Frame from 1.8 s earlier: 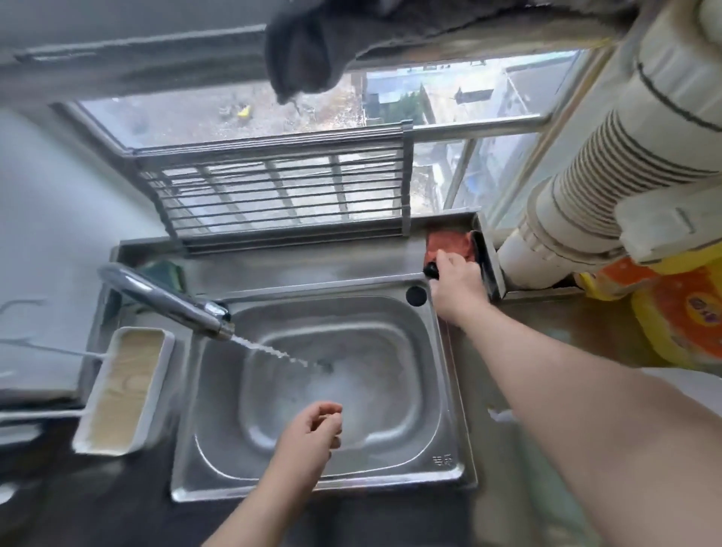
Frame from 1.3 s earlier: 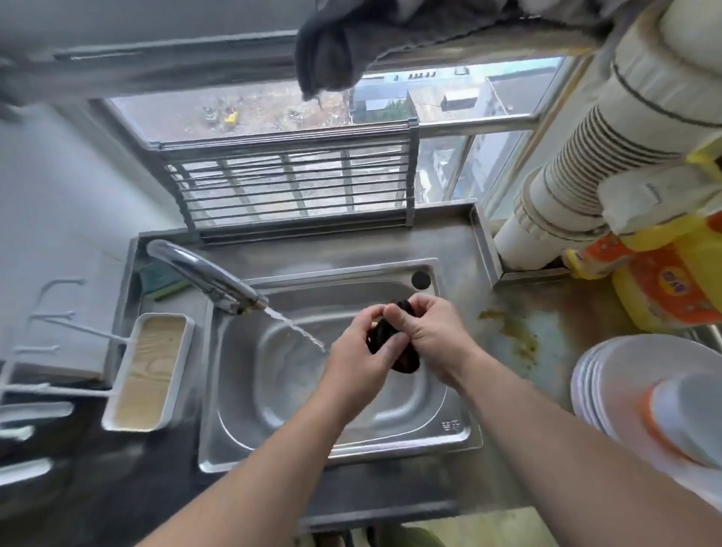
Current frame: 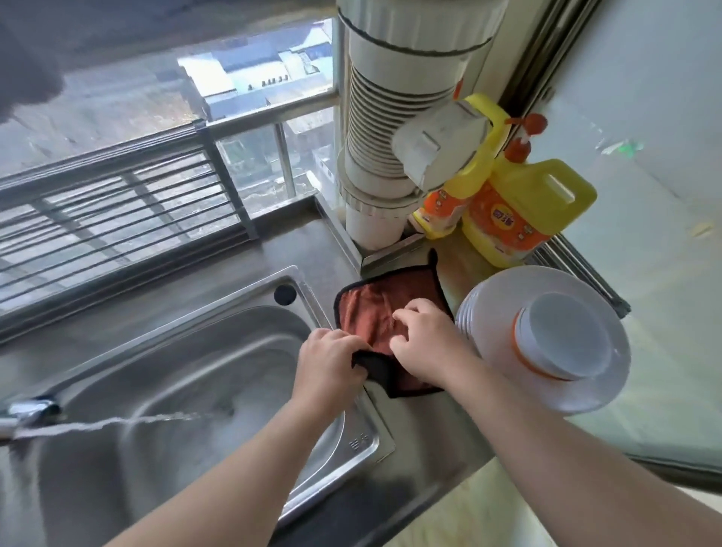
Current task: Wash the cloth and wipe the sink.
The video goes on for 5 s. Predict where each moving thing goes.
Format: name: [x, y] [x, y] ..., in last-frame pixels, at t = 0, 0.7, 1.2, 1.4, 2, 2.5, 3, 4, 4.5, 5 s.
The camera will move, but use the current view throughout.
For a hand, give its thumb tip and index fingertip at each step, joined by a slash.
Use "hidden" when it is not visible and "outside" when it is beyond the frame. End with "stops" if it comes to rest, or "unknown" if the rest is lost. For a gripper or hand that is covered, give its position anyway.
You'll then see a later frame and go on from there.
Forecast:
red and grey cloth with black trim: [386, 319] [418, 417] [356, 362] [319, 301] [339, 330] [364, 482] outside [339, 383] [240, 348] [149, 316]
left hand: [355, 373]/[372, 358] [375, 484]/[370, 477] [308, 430]/[325, 424] [284, 358]/[303, 347] [317, 402]/[311, 412] outside outside outside/[99, 538] unknown
right hand: [397, 335]/[395, 310] [388, 412]/[385, 369] [329, 347]/[330, 313] [292, 295]/[290, 265] [306, 331]/[297, 295] [324, 481]/[331, 435] outside [303, 355]/[314, 359] unknown

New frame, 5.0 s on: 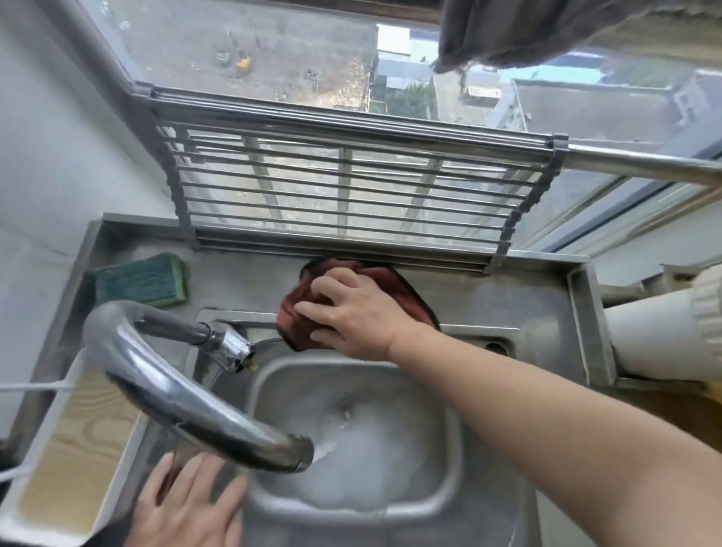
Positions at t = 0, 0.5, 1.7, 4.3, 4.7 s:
red and grey cloth with black trim: [355, 302] [377, 311] [314, 356] hidden [419, 431]
left hand: [242, 535]/[240, 496] [229, 531]/[230, 508] [228, 526]/[229, 504] [226, 530]/[224, 515] [228, 529]/[223, 513]
right hand: [311, 335]/[301, 306] [333, 311]/[323, 304] [241, 344]/[267, 326] unknown

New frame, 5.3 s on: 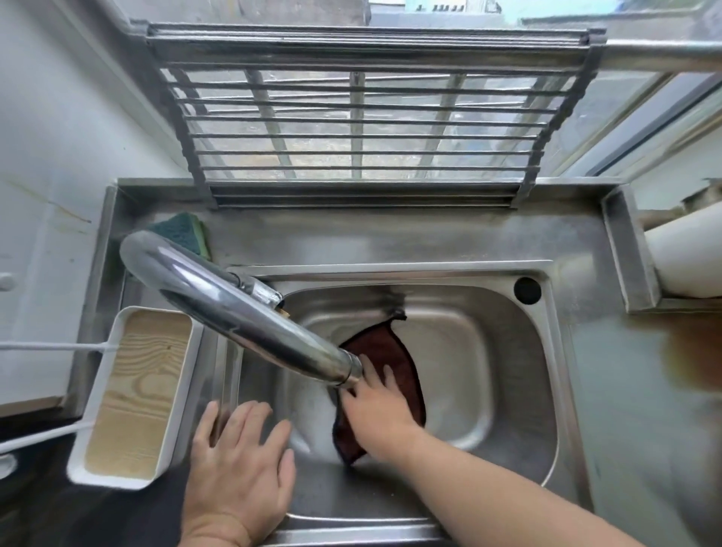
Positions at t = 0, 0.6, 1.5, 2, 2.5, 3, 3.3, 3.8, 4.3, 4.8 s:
red and grey cloth with black trim: [380, 383] [353, 395] [445, 392] [344, 404] [342, 397] [346, 399] [366, 417] [360, 378] [352, 385] [371, 366]
right hand: [352, 410]/[341, 382] [357, 449]/[316, 399] [438, 436]/[429, 377] [333, 394]/[363, 374] [329, 432]/[311, 384] [308, 424]/[287, 405] [365, 450]/[335, 434] [388, 361]/[394, 356] [355, 369]/[367, 348] [403, 335]/[401, 333]

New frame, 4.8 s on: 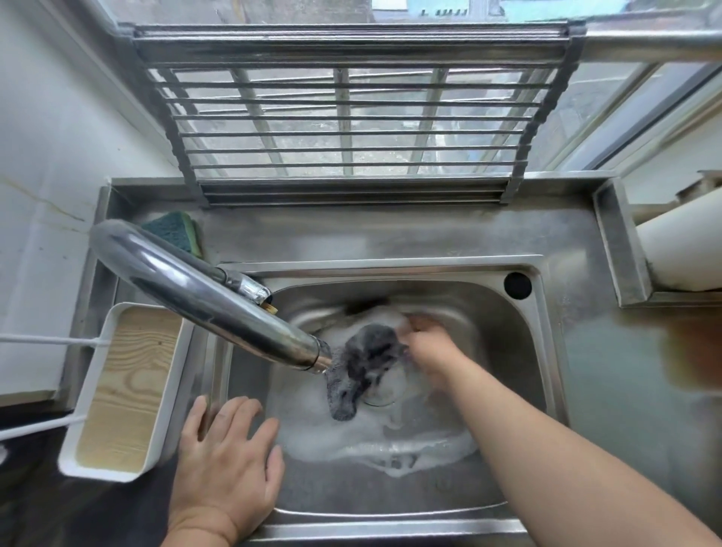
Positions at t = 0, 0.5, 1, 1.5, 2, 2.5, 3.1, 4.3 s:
red and grey cloth with black trim: [363, 363] [369, 353] [327, 400] [365, 439] [360, 431] [386, 447] [382, 339] [444, 375]
right hand: [396, 332]/[393, 330] [332, 381]/[324, 344] [363, 462]/[359, 452] [360, 433]/[347, 437] [433, 421]/[427, 412] [410, 447]/[409, 435] [335, 380]/[317, 362] [447, 393]/[427, 378]

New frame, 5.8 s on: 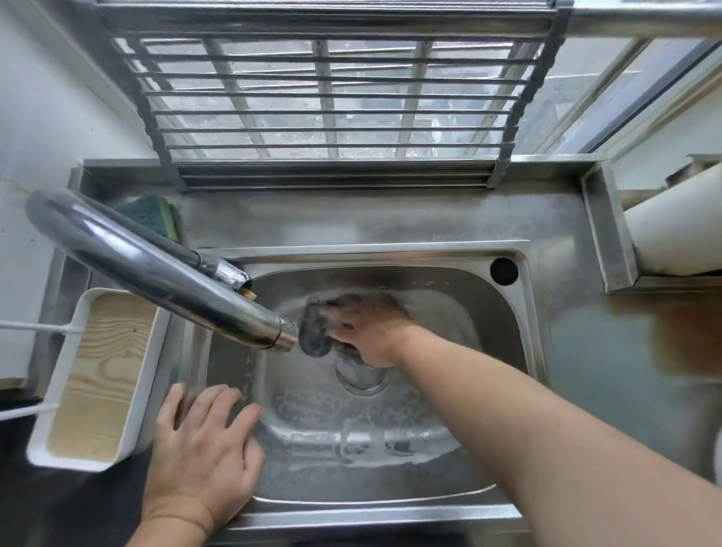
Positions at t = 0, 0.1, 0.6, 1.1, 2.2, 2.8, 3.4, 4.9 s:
red and grey cloth with black trim: [344, 327] [355, 329] [410, 408] [300, 330] [401, 411] [317, 387] [295, 324] [414, 390]
right hand: [352, 341]/[330, 326] [379, 337]/[360, 322] [405, 445]/[407, 430] [276, 335]/[275, 334] [408, 474]/[419, 461] [351, 341]/[347, 348] [265, 351]/[264, 346] [397, 381]/[395, 392]

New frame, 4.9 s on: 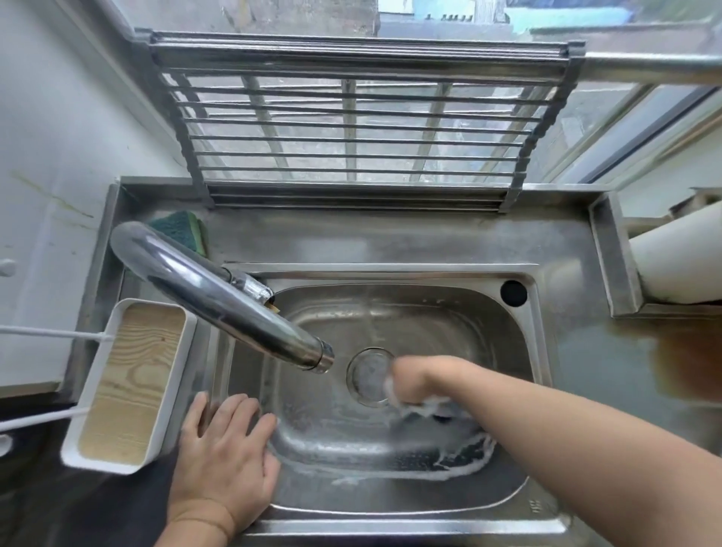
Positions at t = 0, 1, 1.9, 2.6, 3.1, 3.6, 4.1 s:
red and grey cloth with black trim: [423, 404] [377, 454] [389, 399] [381, 382] [387, 389] [381, 402] [376, 379]
left hand: [261, 463]/[263, 441] [263, 460]/[264, 441] [410, 441]/[399, 371] [380, 371]/[368, 332] [369, 416]/[386, 372] [371, 384]/[377, 365] [374, 389]/[375, 388]
right hand: [407, 394]/[405, 405] [371, 417]/[370, 415] [382, 407]/[372, 398] [398, 357]/[358, 375] [381, 403]/[368, 386] [380, 408]/[376, 414] [389, 380]/[384, 375]

